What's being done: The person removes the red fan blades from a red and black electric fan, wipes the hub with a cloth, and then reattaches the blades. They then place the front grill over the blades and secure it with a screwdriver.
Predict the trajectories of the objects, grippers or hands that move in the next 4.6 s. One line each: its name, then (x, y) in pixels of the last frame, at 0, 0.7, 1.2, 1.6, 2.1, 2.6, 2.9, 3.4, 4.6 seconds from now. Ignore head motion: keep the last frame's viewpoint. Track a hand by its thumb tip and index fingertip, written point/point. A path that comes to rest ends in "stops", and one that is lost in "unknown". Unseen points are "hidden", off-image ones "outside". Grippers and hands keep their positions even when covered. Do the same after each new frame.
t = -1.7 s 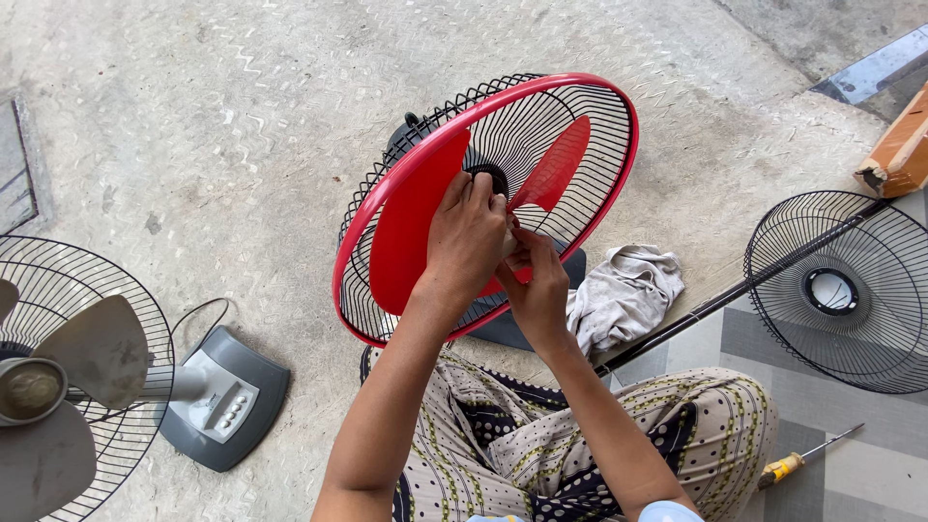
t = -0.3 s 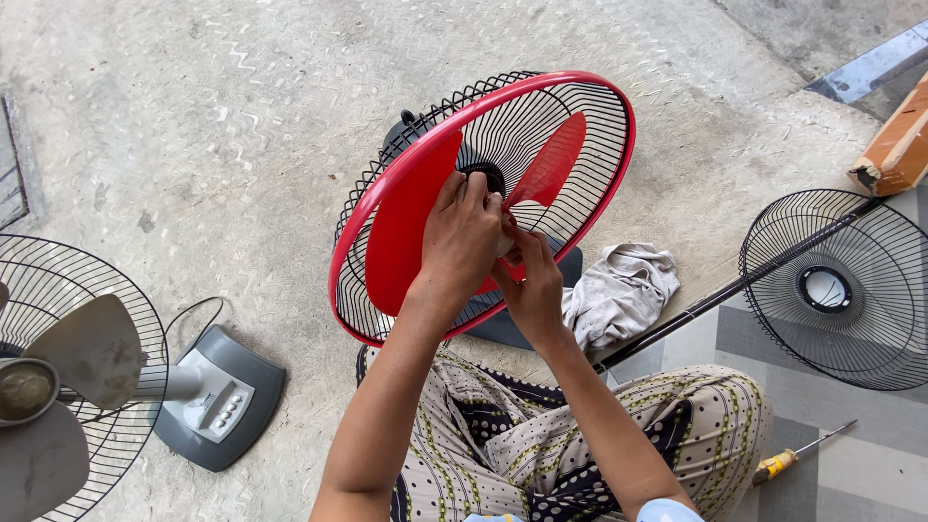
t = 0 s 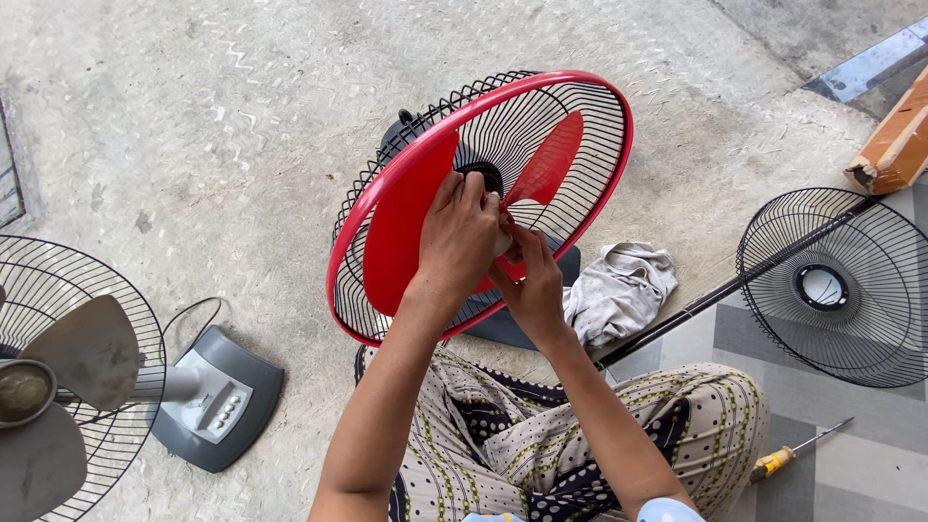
black wire front fan grill: (837, 287) (837, 287) (837, 287) (837, 287) (837, 287) (837, 287) (837, 287) (850, 276) (842, 196)
red and black electric fan: (480, 199) (480, 199) (480, 199) (481, 200) (483, 194) (456, 199) stops
white blade cap nut: (503, 241) (482, 234) stops
left hand: (481, 234)/(484, 201) (490, 211)/(485, 182) (558, 294)/(565, 278) (562, 308)/(563, 296) (567, 314)/(566, 307) (667, 306)/(674, 288) (719, 341)/(724, 323) (655, 326)/(656, 312) (590, 268)/(535, 221)
right hand: (483, 261)/(506, 223) (530, 247)/(550, 212) (567, 249)/(582, 226) (564, 232)/(564, 226) (565, 233)/(570, 226) (671, 237)/(678, 231) (763, 285)/(774, 286) (771, 312)/(766, 317) outside

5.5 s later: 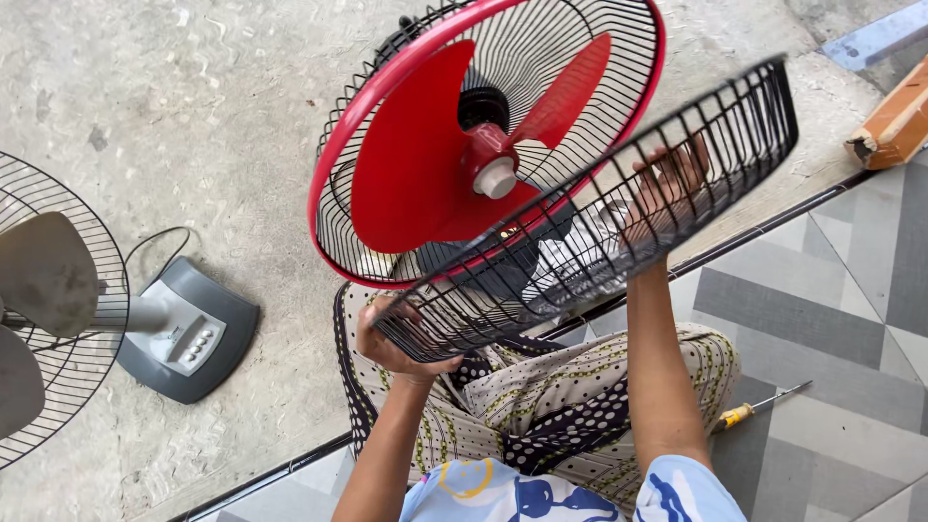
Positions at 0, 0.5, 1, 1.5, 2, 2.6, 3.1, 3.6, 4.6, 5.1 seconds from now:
black wire front fan grill: (594, 232) (603, 220) (590, 214) (565, 191) (539, 165) (536, 170) (536, 165) (529, 168) (531, 155) (536, 153)
red and black electric fan: (484, 133) (484, 133) (484, 133) (484, 133) (484, 133) (484, 133) (484, 133) (484, 133) (484, 133) (503, 115)
left hand: (463, 353)/(373, 316) (471, 346)/(381, 299) (458, 338)/(365, 294) (451, 316)/(361, 277) (439, 305)/(343, 262) (429, 309)/(337, 268) (419, 309)/(329, 265) (424, 310)/(335, 272) (423, 295)/(332, 262) (410, 298)/(338, 255)
right hand: (661, 187)/(681, 145) (655, 196)/(663, 162) (655, 184)/(657, 153) (669, 167)/(661, 138) (692, 164)/(650, 123) (685, 165)/(641, 126) (685, 165)/(646, 126) (679, 172)/(661, 148) (682, 165)/(664, 139) (683, 162)/(665, 136)

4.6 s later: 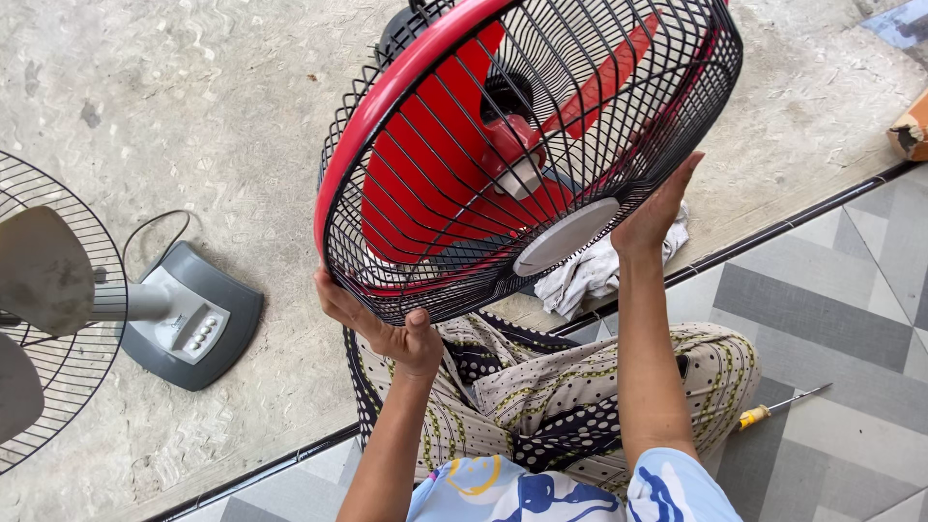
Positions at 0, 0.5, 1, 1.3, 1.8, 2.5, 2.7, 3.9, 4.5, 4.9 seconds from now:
black wire front fan grill: (536, 162) (544, 160) (554, 157) (566, 146) (563, 146) (564, 150) (560, 153) (530, 168) (534, 168) (538, 166)
left hand: (421, 314)/(323, 278) (407, 321)/(329, 273) (368, 290)/(342, 243) (366, 280)/(342, 254) (369, 284)/(344, 263) (359, 286)/(340, 265) (347, 283)/(337, 264) (322, 287)/(331, 270) (327, 280)/(321, 256) (326, 280)/(328, 246)
right hand: (698, 165)/(677, 133) (699, 161)/(680, 130) (707, 157)/(669, 127) (708, 151)/(669, 117) (706, 150)/(663, 118) (711, 148)/(668, 116) (710, 158)/(690, 119) (692, 148)/(648, 123) (679, 149)/(643, 132) (687, 152)/(644, 133)

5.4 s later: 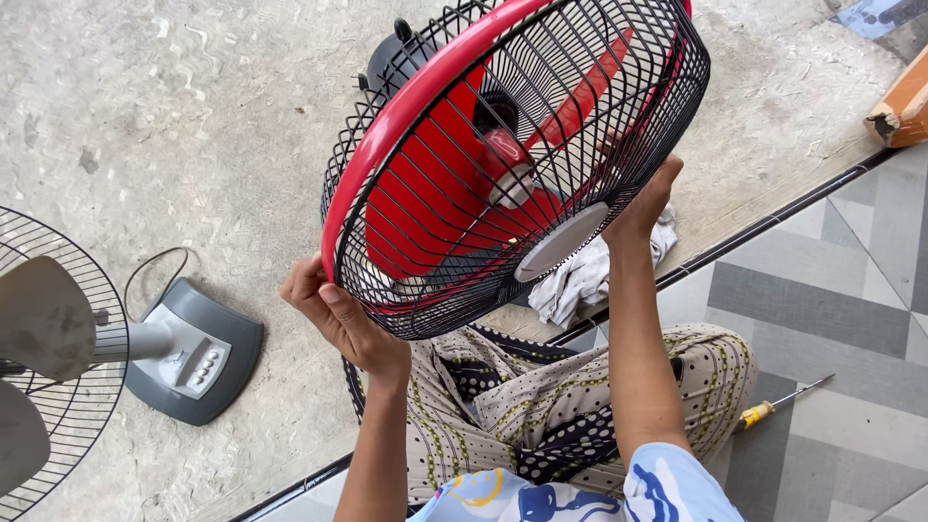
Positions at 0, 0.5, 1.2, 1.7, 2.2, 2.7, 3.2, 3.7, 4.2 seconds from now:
black wire front fan grill: (528, 171) (526, 167) (542, 168) (548, 170) (547, 170) (564, 170) (579, 174) (575, 173) (561, 172)
left hand: (320, 293)/(327, 258) (318, 281)/(316, 255) (430, 115)/(414, 61) (434, 117)/(434, 74) (440, 96)/(431, 54) (448, 123)/(416, 62) (469, 147)/(460, 139) (463, 145)/(453, 146) (457, 129)/(437, 133)
right hand: (679, 151)/(633, 132) (685, 154)/(636, 131) (683, 156)/(640, 130) (676, 154)/(640, 139) (610, 215)/(619, 175) (627, 211)/(627, 168) (630, 213)/(632, 171) (627, 210)/(626, 170) (620, 208)/(616, 173)

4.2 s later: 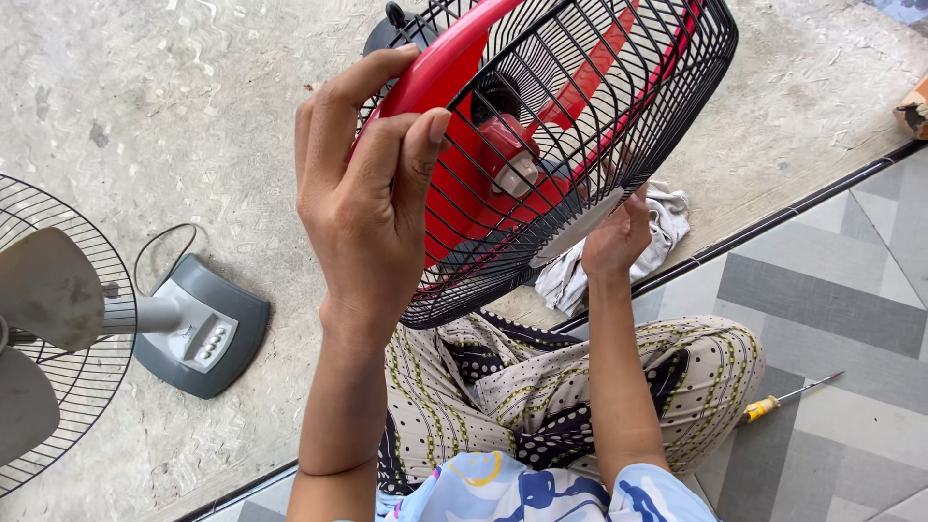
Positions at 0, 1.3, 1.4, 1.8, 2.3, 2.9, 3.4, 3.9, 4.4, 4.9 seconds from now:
black wire front fan grill: (568, 160) (580, 141) (582, 137) (575, 142) (568, 136) (553, 138) (550, 143) (547, 143) (530, 161) (519, 187)
red and black electric fan: (499, 120) (512, 114) (514, 112) (505, 115) (502, 115) (497, 119) (501, 122) (498, 125) (490, 138) (482, 151)
left hand: (449, 113)/(430, 117) (405, 298)/(391, 289) (409, 297)/(394, 288) (402, 309)/(385, 292) (397, 306)/(375, 296) (366, 279)/(341, 256) (368, 282)/(342, 256) (384, 289)/(344, 255) (385, 302)/(326, 265) (392, 332)/(298, 277)
right hand: (633, 198)/(630, 161) (654, 192)/(618, 150) (651, 194)/(616, 150) (646, 190)/(616, 150) (643, 188)/(617, 155) (638, 200)/(604, 163) (638, 192)/(649, 141) (629, 167)/(708, 122) (676, 135)/(728, 58) (701, 88)/(689, 27)

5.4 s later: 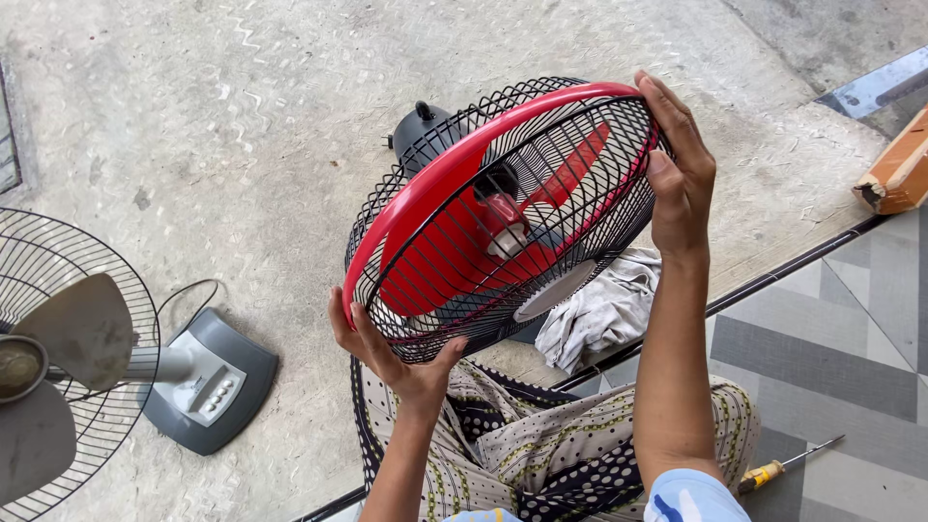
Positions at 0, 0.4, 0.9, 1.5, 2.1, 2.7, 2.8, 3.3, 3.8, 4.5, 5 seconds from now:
black wire front fan grill: (515, 235) (519, 238) (521, 245) (518, 252) (523, 239) (518, 256) (519, 253) (525, 248) stops
left hand: (470, 341)/(353, 306) (461, 339)/(352, 296) (447, 348)/(343, 298) (444, 346)/(344, 290) (446, 345)/(349, 294) (387, 346)/(331, 300) (390, 344)/(323, 290) (404, 340)/(332, 279) (399, 338)/(329, 280) (435, 188)/(440, 150) (457, 209)/(444, 165)
right hand: (655, 154)/(644, 83) (656, 112)/(637, 96) (666, 139)/(652, 128) (663, 138)/(655, 132) (659, 124)/(638, 101) (683, 148)/(668, 100) (680, 143)/(668, 96) (681, 143)/(674, 95) (677, 140)/(665, 95) (675, 130)/(658, 96) (615, 194)/(623, 135)

